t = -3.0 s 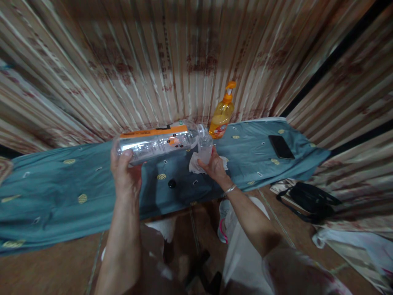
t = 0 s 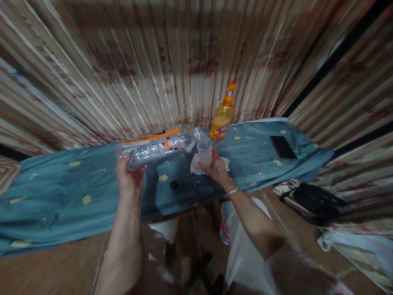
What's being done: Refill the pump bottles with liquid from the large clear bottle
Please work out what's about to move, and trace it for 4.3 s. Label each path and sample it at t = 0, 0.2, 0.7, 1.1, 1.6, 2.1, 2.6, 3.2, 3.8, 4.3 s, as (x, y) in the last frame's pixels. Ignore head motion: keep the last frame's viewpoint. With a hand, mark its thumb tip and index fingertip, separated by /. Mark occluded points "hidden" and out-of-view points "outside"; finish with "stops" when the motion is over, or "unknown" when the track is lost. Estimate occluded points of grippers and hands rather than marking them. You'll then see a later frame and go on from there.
left hand: (130, 151)/(132, 150) (130, 151)/(133, 151) (128, 149)/(133, 149) (128, 147)/(132, 149) (128, 145)/(131, 145) (129, 142)/(133, 145) (130, 143)/(130, 139) (130, 143)/(132, 141) stops

